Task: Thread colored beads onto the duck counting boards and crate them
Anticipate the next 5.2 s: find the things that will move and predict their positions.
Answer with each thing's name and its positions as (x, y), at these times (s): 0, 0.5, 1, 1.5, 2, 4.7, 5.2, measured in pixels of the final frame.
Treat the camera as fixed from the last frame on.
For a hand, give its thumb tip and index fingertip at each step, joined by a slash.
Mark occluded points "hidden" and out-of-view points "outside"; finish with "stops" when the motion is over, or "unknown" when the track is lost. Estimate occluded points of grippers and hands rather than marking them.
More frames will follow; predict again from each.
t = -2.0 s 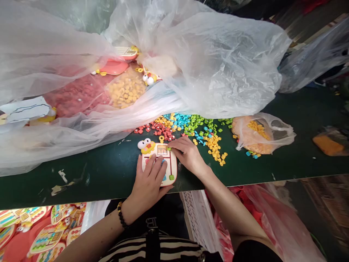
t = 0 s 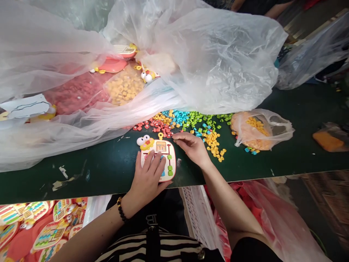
left hand: (171, 178)/(166, 160) (171, 178)/(166, 160) (171, 179)/(166, 160) (171, 178)/(167, 161) (172, 179)/(167, 160) (41, 189)/(5, 191) (126, 69)/(121, 58)
right hand: (177, 138)/(173, 139) (171, 152)/(163, 146) (197, 165)/(188, 159) (199, 147)/(195, 144) (180, 146)/(178, 144) (175, 155)/(170, 150) (177, 154)/(171, 151)

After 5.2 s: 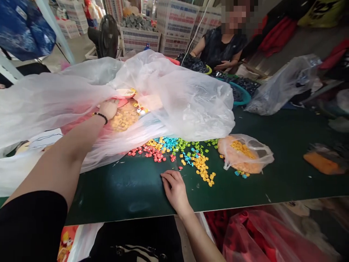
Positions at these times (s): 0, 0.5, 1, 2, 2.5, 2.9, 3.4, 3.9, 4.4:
duck counting board: (119, 103) (125, 140) (134, 194) (147, 185) (151, 186) (150, 186) (154, 184) stops
right hand: (164, 177)/(158, 175) (164, 177)/(160, 175) (162, 164)/(158, 159) (165, 159)/(160, 156) (162, 177)/(157, 169) (158, 185)/(152, 174) (162, 169)/(157, 164) (163, 171)/(157, 165) (158, 184)/(153, 175)

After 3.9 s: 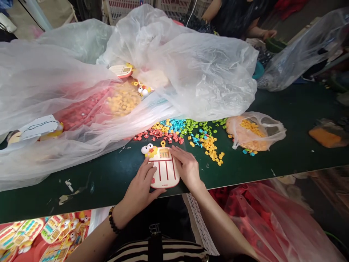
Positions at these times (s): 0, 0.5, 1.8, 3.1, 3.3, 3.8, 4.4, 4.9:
duck counting board: (163, 167) (162, 167) (162, 166) (161, 167) (162, 167) (163, 170) (161, 170) (158, 174)
red bead: hidden hidden hidden hidden hidden (170, 147) (151, 174) hidden
left hand: (161, 185)/(158, 169) (161, 185)/(158, 169) (162, 184)/(159, 164) (159, 184)/(157, 171) (161, 184)/(155, 161) (166, 191)/(158, 165) (164, 189)/(153, 161) (156, 193)/(157, 172)
right hand: (174, 154)/(167, 149) (170, 167)/(164, 159) (177, 144)/(173, 142) (160, 178)/(152, 167) (167, 153)/(159, 149) (169, 146)/(166, 144) (161, 174)/(157, 160) (193, 154)/(187, 148)

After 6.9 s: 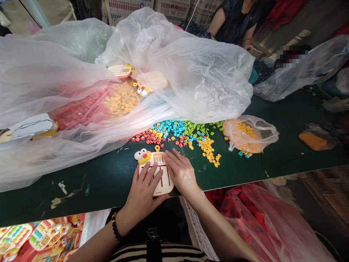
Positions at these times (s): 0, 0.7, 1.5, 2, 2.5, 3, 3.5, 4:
yellow bead: hidden hidden (173, 140) (169, 155) hidden hidden hidden hidden
left hand: (166, 190)/(163, 171) (166, 188)/(155, 163) (167, 197)/(166, 172) (171, 190)/(166, 171) (171, 189)/(166, 172) (165, 188)/(158, 170) (167, 190)/(163, 169) (168, 190)/(165, 170)
right hand: (168, 163)/(161, 155) (161, 176)/(151, 168) (175, 143)/(170, 139) (171, 152)/(165, 152) (172, 156)/(167, 151) (162, 177)/(155, 163) (171, 136)/(166, 134) (175, 143)/(170, 143)

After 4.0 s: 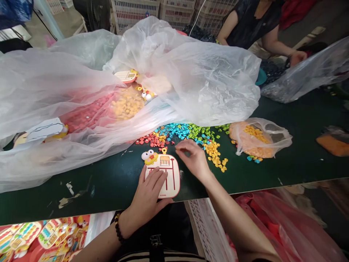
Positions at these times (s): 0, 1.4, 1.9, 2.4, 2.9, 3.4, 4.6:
left hand: (171, 195)/(168, 173) (170, 194)/(165, 172) (170, 193)/(166, 172) (171, 191)/(157, 165) (169, 194)/(167, 174) (171, 192)/(169, 174) (174, 193)/(169, 168)
right hand: (178, 146)/(174, 146) (168, 134)/(165, 134) (171, 162)/(165, 156) (162, 178)/(157, 160) (199, 149)/(192, 143) (194, 135)/(192, 131) (192, 144)/(187, 143)

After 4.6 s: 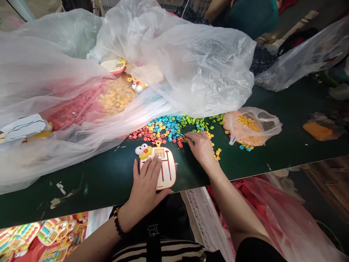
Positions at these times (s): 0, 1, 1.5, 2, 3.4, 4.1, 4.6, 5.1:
green bead: hidden (183, 140) (173, 156) (162, 174) hidden (163, 182) stops
left hand: (169, 185)/(163, 162) (169, 186)/(167, 172) (169, 187)/(167, 173) (167, 185)/(163, 164) (170, 187)/(168, 171) (168, 187)/(163, 162) (168, 187)/(166, 171) (169, 187)/(166, 172)
right hand: (186, 137)/(182, 136) (183, 141)/(182, 137) (168, 158)/(163, 150) (169, 170)/(158, 162) (169, 162)/(163, 154) (181, 129)/(179, 130) (170, 150)/(165, 149) (170, 164)/(166, 154)

